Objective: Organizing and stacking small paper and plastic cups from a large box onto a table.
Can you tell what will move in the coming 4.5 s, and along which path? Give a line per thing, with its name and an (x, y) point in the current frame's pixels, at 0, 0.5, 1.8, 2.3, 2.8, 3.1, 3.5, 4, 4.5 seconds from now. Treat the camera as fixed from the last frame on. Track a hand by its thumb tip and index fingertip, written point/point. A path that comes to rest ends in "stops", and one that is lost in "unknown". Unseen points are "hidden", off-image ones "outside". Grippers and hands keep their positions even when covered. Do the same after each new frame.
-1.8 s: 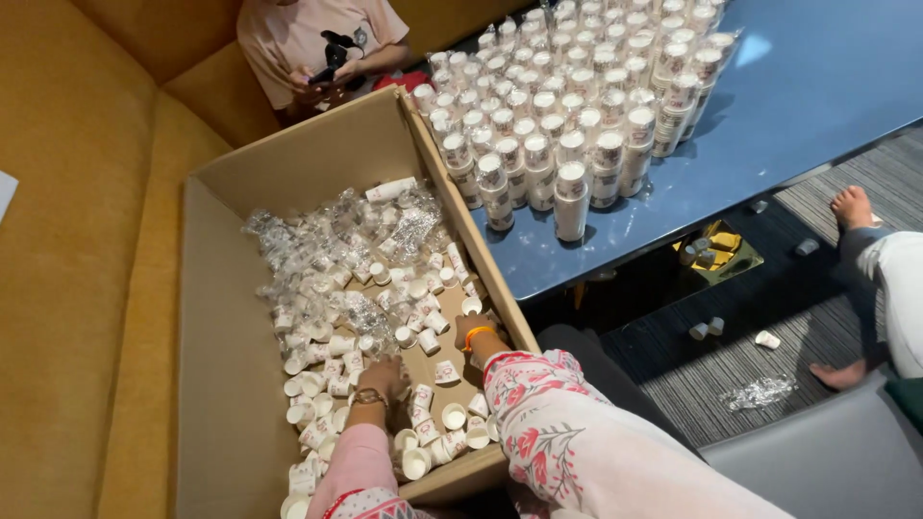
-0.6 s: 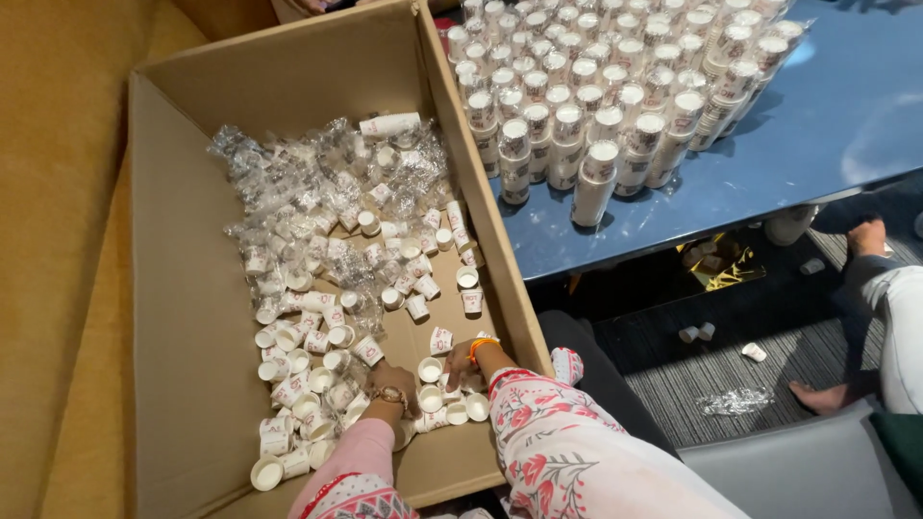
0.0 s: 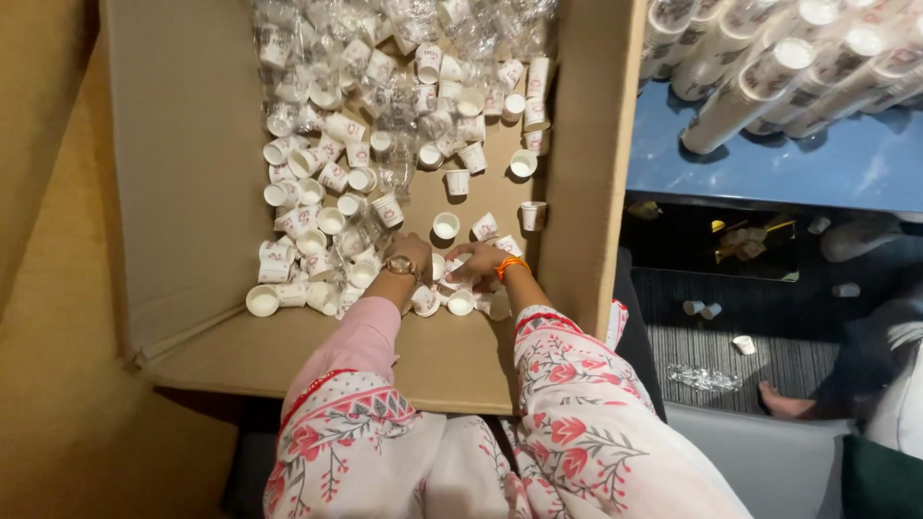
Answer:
stack of white paper cups: hidden (437, 257) (413, 207) (411, 202) (421, 189) (423, 193) (427, 196) (410, 198) (409, 203)
short stack of nested paper cups: hidden (466, 258) (474, 169) (448, 170) hidden hidden hidden hidden hidden
left hand: (428, 289)/(419, 259) (436, 272)/(432, 250) (405, 184)/(421, 187) (404, 172)/(417, 178) (392, 168)/(408, 163) (397, 169)/(420, 172) (433, 185)/(424, 178) (423, 185)/(409, 179) (423, 191)/(416, 187)
right hand: (448, 280)/(446, 263) (456, 262)/(456, 255) (462, 176)/(472, 149) (432, 185)/(450, 150) (433, 219)/(429, 158) (419, 215)/(427, 161) (429, 207)/(426, 170) (465, 223)/(476, 197) (461, 253)/(453, 230)

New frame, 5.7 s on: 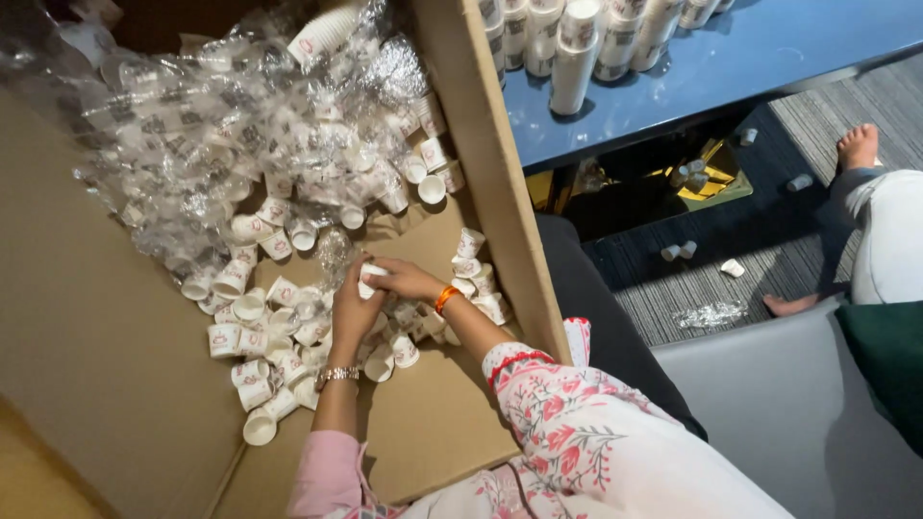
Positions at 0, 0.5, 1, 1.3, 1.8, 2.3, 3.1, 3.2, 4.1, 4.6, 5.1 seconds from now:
stack of white paper cups: (369, 281) (366, 298) (369, 297) (379, 316) (379, 318) (392, 326) (390, 315) (389, 313) (351, 313) (373, 336) (373, 319)
white paper cup with red print: hidden hidden (410, 337) (394, 276) hidden hidden hidden hidden hidden hidden hidden
white paper cup with red print: hidden hidden hidden hidden hidden hidden (445, 180) (436, 177) (407, 274) (413, 298) (401, 272)
left hand: (387, 294)/(367, 262) (383, 287)/(371, 287) (386, 288)/(370, 281) (372, 287)/(389, 290) (371, 283)/(392, 286) (388, 287)/(402, 279) (383, 281)/(398, 281) (383, 282)/(398, 281) (340, 284)/(344, 259) (387, 310)/(385, 269) (368, 291)/(370, 273)
right hand: (368, 279)/(370, 283) (428, 364)/(416, 333) (414, 328)/(410, 316) (405, 275)/(399, 271) (405, 274)/(405, 269) (375, 282)/(368, 264) (430, 209)/(434, 172) (428, 217)/(427, 174) (392, 281)/(396, 280) (412, 304)/(408, 304) (385, 258)/(379, 269)

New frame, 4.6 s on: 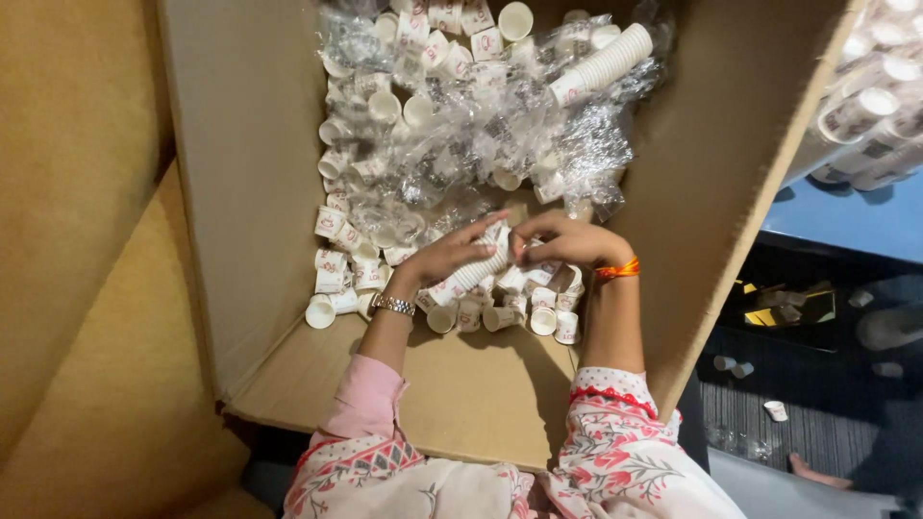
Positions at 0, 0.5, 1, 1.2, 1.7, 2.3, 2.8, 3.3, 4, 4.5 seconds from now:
stack of white paper cups: (469, 268) (476, 253) (484, 269) (480, 246) (463, 256) (480, 262) (486, 242) (483, 242) (475, 247) (476, 254)
white paper cup with red print: (531, 251) (536, 221) (524, 238) (536, 198) (501, 191) hidden hidden hidden hidden hidden
clear plastic sleeve: hidden hidden hidden hidden hidden hidden (598, 154) (589, 160) (596, 152) (492, 180)
left hand: (498, 250)/(507, 210) (486, 224)/(491, 207) (502, 242)/(516, 221) (490, 215)/(504, 199) (473, 217)/(479, 191) (507, 246)/(499, 207) (498, 231)/(490, 205) (495, 230)/(488, 203) (481, 218)/(482, 206) (491, 227)/(480, 202)
right hand: (527, 257)/(522, 255) (529, 199)/(514, 208) (507, 215)/(513, 228) (530, 175)/(521, 192) (485, 198)/(487, 188) (501, 198)/(489, 198) (546, 206)/(570, 177) (527, 218)/(542, 180) (563, 172)/(565, 178) (492, 200)/(498, 213)

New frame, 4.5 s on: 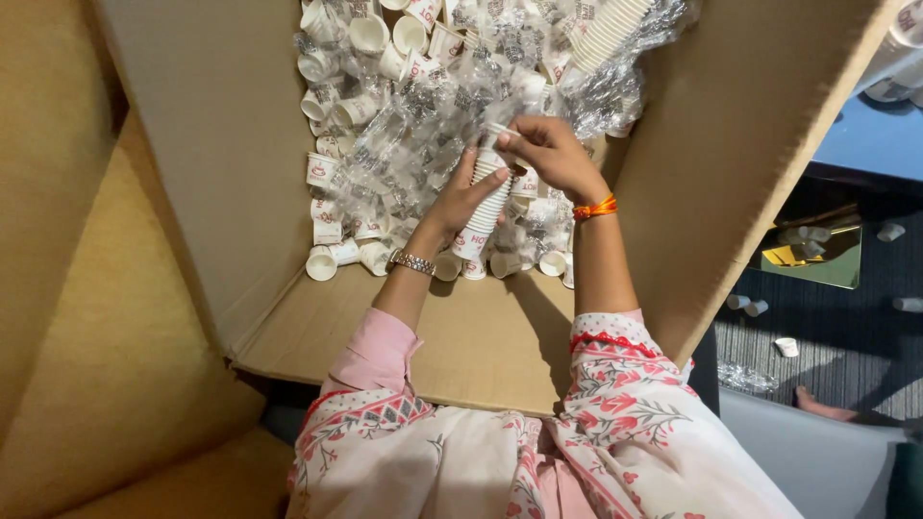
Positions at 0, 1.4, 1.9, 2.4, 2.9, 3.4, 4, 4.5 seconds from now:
clear plastic sleeve: (505, 115) (498, 89) (524, 157) hidden hidden hidden hidden hidden
left hand: (501, 170)/(491, 141) (501, 165)/(469, 108) (490, 162)/(482, 129) (493, 163)/(486, 123) (511, 170)/(489, 106) (483, 154)/(476, 120) (485, 151)/(488, 122) (516, 174)/(511, 126)
right hand: (504, 138)/(509, 154) (521, 127)/(513, 142) (494, 210)/(504, 175) (563, 112)/(578, 68) (564, 82)/(596, 67) (521, 125)/(518, 126) (541, 130)/(543, 118) (554, 132)/(562, 126)

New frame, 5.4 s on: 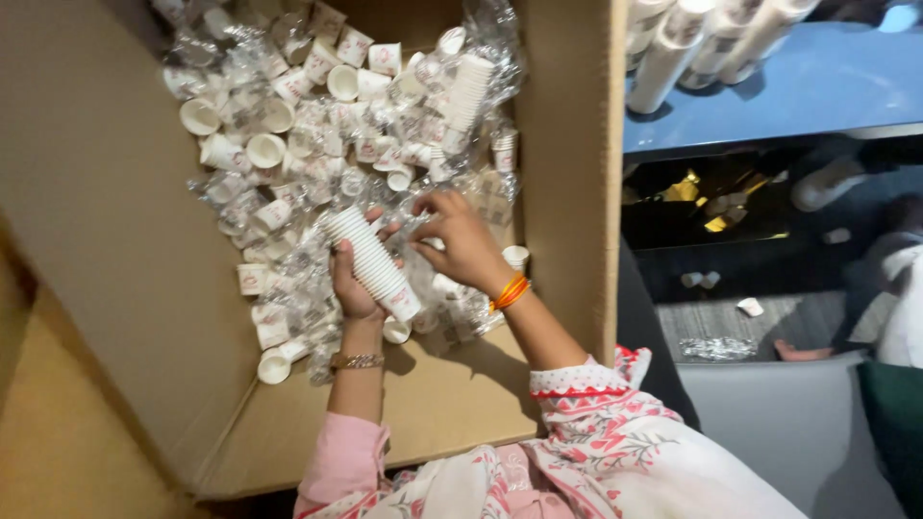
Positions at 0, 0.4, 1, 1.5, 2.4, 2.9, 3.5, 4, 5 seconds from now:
left hand: (341, 242)/(358, 210) (362, 242)/(369, 213) (368, 236)/(369, 217) (367, 234)/(367, 218) (363, 236)/(365, 214) (366, 238)/(366, 219) (366, 240)/(366, 221) (366, 238)/(376, 225) (350, 236)/(373, 225)
right hand: (413, 247)/(413, 239) (414, 266)/(410, 260) (407, 259)/(408, 248) (402, 258)/(408, 250) (408, 251)/(409, 241) (404, 249)/(410, 244) (408, 253)/(406, 247) (410, 254)/(407, 248) (400, 256)/(404, 242)

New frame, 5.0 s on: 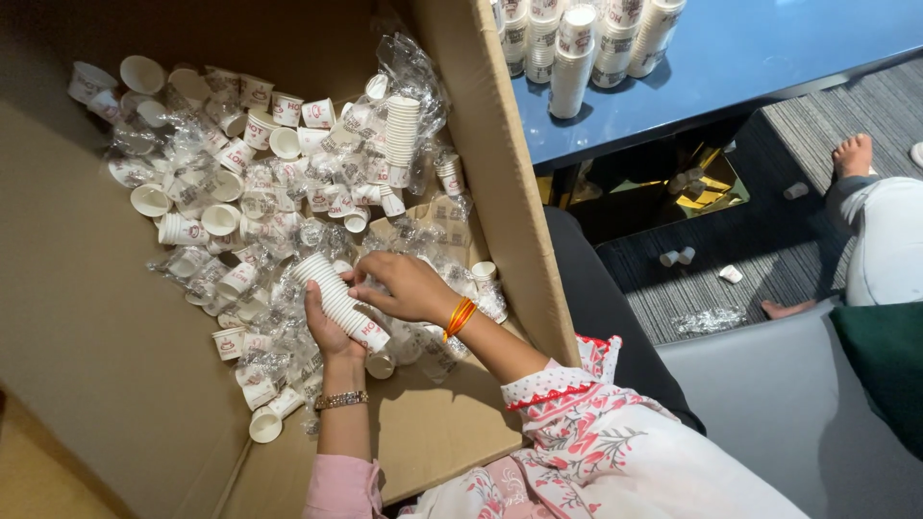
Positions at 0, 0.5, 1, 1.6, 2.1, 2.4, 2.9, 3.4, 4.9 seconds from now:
stack of white paper cups: (340, 301) (342, 299) (355, 300) (368, 291) (372, 297) (383, 286) (397, 262) (413, 261) (398, 260)
left hand: (309, 283)/(333, 268) (313, 287)/(327, 270) (327, 290)/(347, 275) (368, 294)/(379, 286) (367, 295)/(383, 292) (369, 298)/(386, 296) (401, 315)/(403, 291) (465, 370)/(467, 351) (396, 299)/(392, 279)
right hand: (354, 295)/(358, 281) (356, 328)/(332, 252) (363, 335)/(336, 247) (377, 329)/(354, 240) (369, 329)/(360, 236) (372, 310)/(378, 225) (383, 274)/(419, 210) (406, 236)/(405, 213) (379, 255)/(404, 202)

